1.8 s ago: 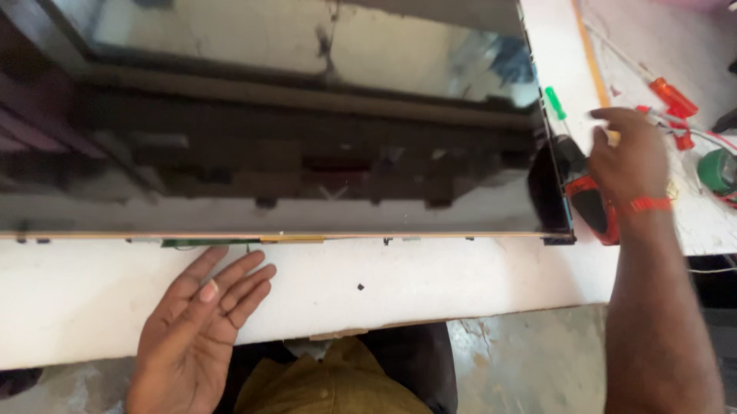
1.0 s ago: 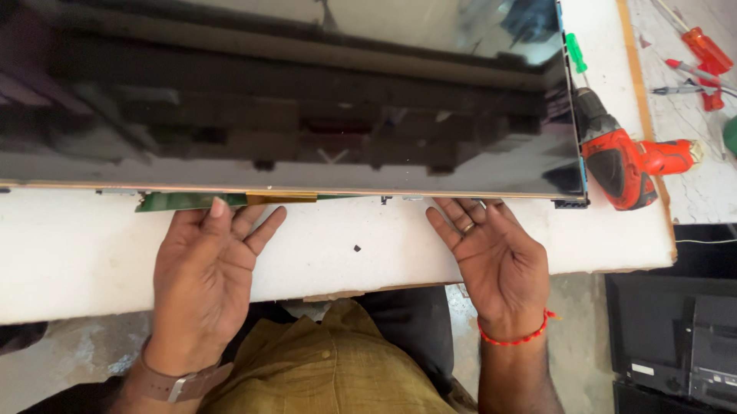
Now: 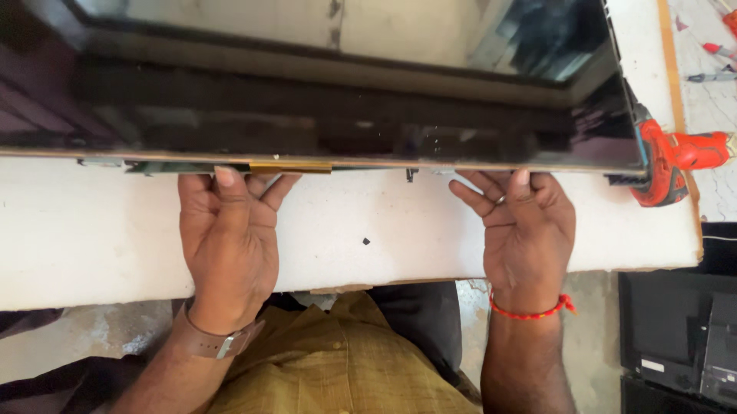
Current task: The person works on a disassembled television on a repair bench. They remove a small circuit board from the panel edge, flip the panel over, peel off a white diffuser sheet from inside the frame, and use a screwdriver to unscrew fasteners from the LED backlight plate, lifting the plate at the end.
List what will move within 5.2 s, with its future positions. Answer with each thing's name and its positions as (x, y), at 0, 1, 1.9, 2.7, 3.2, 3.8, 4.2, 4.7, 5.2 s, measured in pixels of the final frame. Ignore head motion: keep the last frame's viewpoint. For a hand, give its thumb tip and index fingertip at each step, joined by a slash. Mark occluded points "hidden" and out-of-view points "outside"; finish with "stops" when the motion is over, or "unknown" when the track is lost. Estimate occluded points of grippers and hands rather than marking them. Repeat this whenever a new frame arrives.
black LCD glass panel with attached circuit board: (311, 67) (324, 104) (326, 95) (272, 51) (282, 49) (292, 28) (248, 2) (256, 10) (252, 17)
left hand: (226, 171)/(234, 162) (311, 162)/(306, 143) (308, 176)/(305, 162) (303, 159)/(305, 164) (303, 163)/(301, 169) (307, 153)/(305, 159) (288, 137)/(299, 160) (276, 148)/(282, 174) (296, 150)/(292, 171)
right hand: (525, 168)/(506, 175) (455, 158)/(494, 135) (414, 167)/(478, 132) (419, 178)/(412, 174) (416, 171)/(408, 159) (440, 155)/(422, 142) (438, 143)/(427, 149) (429, 156)/(423, 159) (490, 172)/(458, 157)

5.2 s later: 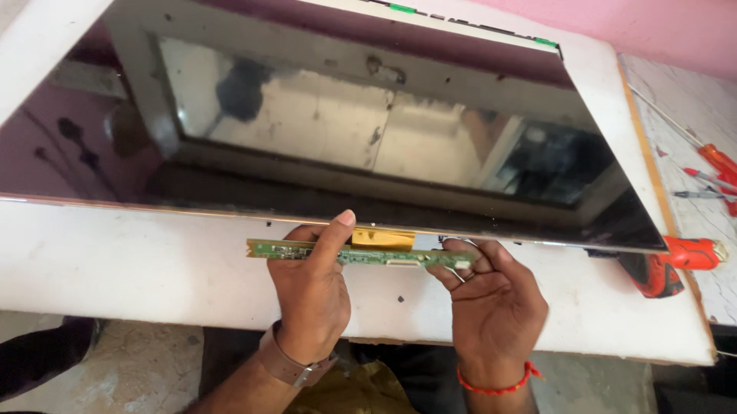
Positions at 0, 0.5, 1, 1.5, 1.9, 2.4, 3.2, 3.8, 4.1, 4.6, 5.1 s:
black LCD glass panel with attached circuit board: (340, 129) (356, 85) outside outside (406, 7) (544, 78) outside outside outside outside outside
left hand: (342, 221)/(337, 238) (330, 153)/(333, 172) outside outside/(292, 27) (287, 114)/(310, 149) (321, 145)/(369, 198) (388, 228)/(413, 247) (547, 275)/(545, 290) (582, 240)/(581, 244) (607, 235)/(602, 238) (636, 222)/(651, 229)
right hand: (506, 255)/(478, 240) (502, 182)/(520, 125) (577, 31)/(582, 8) unknown

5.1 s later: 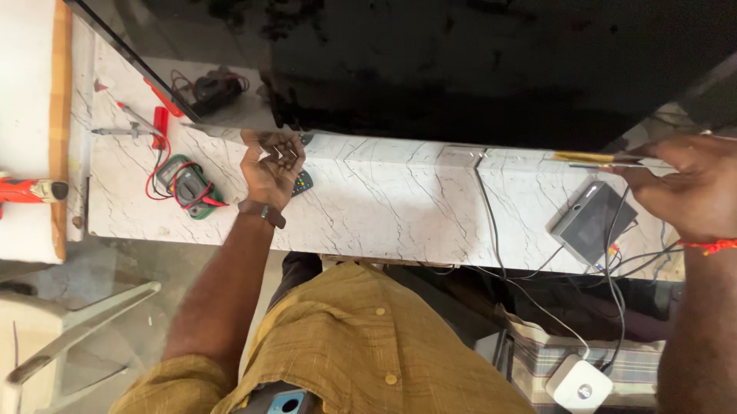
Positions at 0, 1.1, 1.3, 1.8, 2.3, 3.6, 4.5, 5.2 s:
black LCD glass panel with attached circuit board: (426, 152) (441, 98) (448, 94) (201, 137) stops
left hand: (257, 134)/(281, 139) (257, 126)/(279, 138) (260, 128)/(282, 133) (246, 166)/(266, 166) (227, 318)/(238, 320) (95, 380)/(128, 379) outside outside
right hand: (623, 170)/(628, 162) (578, 100)/(615, 67) (585, 98)/(624, 62) (461, 162)/(483, 140) (373, 255)/(364, 240) (106, 188)/(108, 158) (141, 228)/(140, 203) (162, 227)/(169, 205)

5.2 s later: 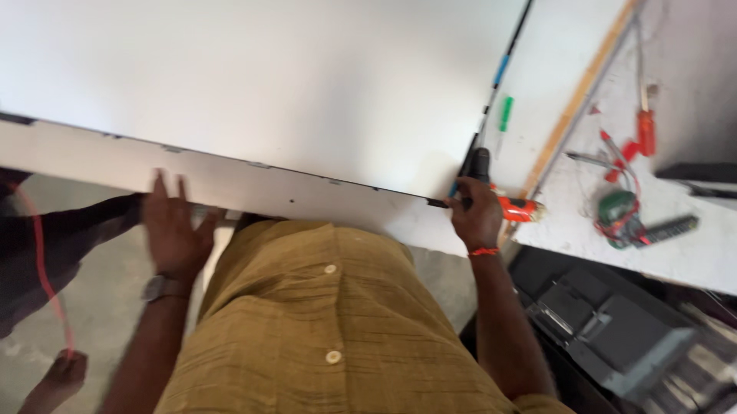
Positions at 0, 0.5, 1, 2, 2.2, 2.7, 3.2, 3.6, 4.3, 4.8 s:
left hand: (217, 211)/(182, 178) (255, 200)/(227, 171) (231, 220)/(216, 202) (214, 209)/(191, 191) (258, 238)/(230, 163) (146, 121)/outside (262, 217)/(243, 173) (244, 155)/(187, 127) (274, 198)/(258, 187) (265, 212)/(276, 220)
right hand: (446, 199)/(461, 180) (348, 146)/(375, 103) (250, 186)/(236, 163) (459, 201)/(474, 197) (408, 234)/(403, 199) (525, 119)/outside (420, 232)/(414, 181) (414, 104)/(445, 75) (361, 198)/(363, 186) (411, 218)/(409, 213)

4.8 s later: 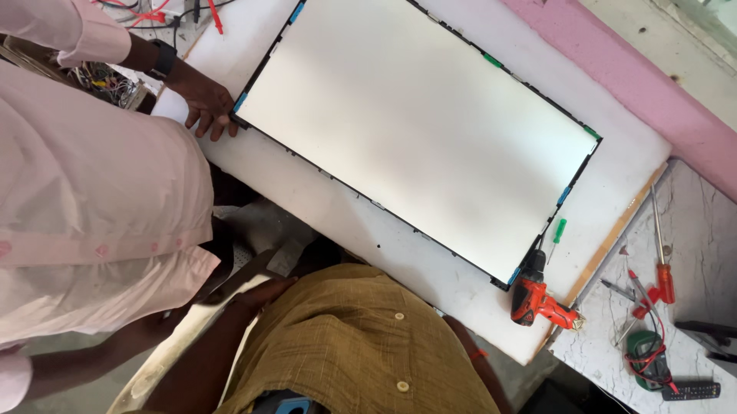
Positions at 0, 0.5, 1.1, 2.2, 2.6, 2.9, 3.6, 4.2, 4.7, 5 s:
smartphone in a grey case: hidden hidden (354, 374) (450, 272) (452, 273) (447, 268) (446, 261) (449, 258) (465, 254) (494, 274)
left hand: (300, 276)/(300, 290) (316, 272)/(305, 286) (310, 276)/(299, 297) (417, 361)/(428, 212) (423, 355)/(431, 220) (424, 352)/(416, 220) (427, 351)/(419, 220) (435, 343)/(420, 203) (414, 330)/(432, 198) (415, 293)/(481, 193)
right hand: (430, 325)/(428, 321) (412, 380)/(392, 338) outside/(367, 354) (509, 264)/(437, 245) (509, 281)/(440, 246) (484, 328)/(450, 240) (479, 338)/(455, 243) (505, 333)/(464, 241) (552, 289)/(483, 228) (600, 276)/(502, 236)

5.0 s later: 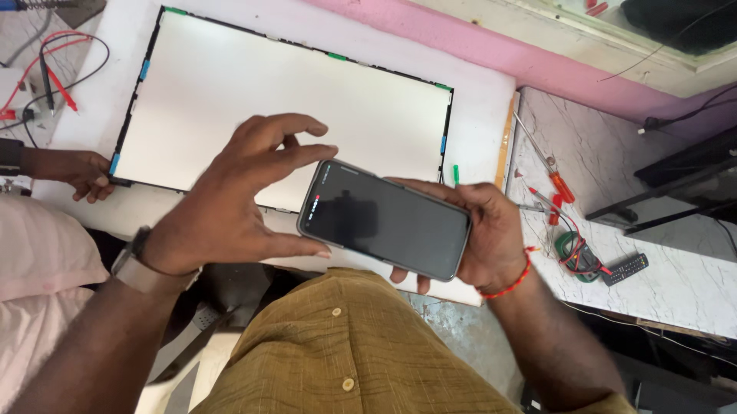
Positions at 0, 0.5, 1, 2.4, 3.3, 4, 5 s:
smartphone in a grey case: (383, 220) (402, 144) (449, 66) outside outside outside outside
left hand: (323, 263)/(334, 153) (329, 186)/(342, 89) (339, 126)/(342, 6) unknown
right hand: (466, 186)/(386, 188) (526, 106)/(436, 109) (627, 65)/(517, 40) outside outside outside outside

